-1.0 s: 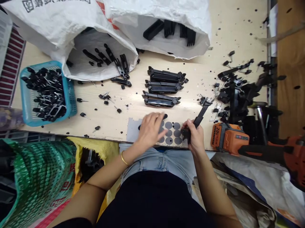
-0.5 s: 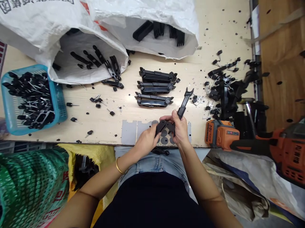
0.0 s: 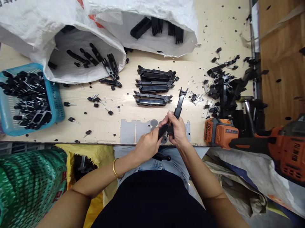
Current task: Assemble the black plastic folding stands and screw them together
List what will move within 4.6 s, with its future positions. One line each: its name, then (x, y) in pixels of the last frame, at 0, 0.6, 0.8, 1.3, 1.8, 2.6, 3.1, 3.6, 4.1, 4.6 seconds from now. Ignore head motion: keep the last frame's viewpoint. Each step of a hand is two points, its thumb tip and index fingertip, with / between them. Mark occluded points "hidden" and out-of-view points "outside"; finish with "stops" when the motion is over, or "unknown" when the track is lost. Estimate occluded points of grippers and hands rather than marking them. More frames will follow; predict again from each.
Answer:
black plastic folding stand: (172, 125) (170, 127) (170, 127) (170, 126) (161, 120) (160, 120) (158, 119) (158, 120) (169, 124) (172, 126)
left hand: (160, 137)/(160, 129) (156, 138)/(160, 132) (155, 138)/(160, 133) (156, 129)/(160, 124) (147, 122)/(149, 112) (128, 108)/(127, 105) (137, 112)/(135, 109) (136, 118)/(136, 116) (154, 128)/(153, 124) (169, 142)/(166, 137)
right hand: (169, 110)/(166, 121) (168, 111)/(166, 123) (168, 112)/(166, 124) (180, 113)/(175, 119) (205, 80)/(208, 76) (167, 117)/(167, 113) (165, 126)/(162, 116) (167, 127)/(163, 115) (180, 123)/(178, 120) (174, 109)/(169, 121)

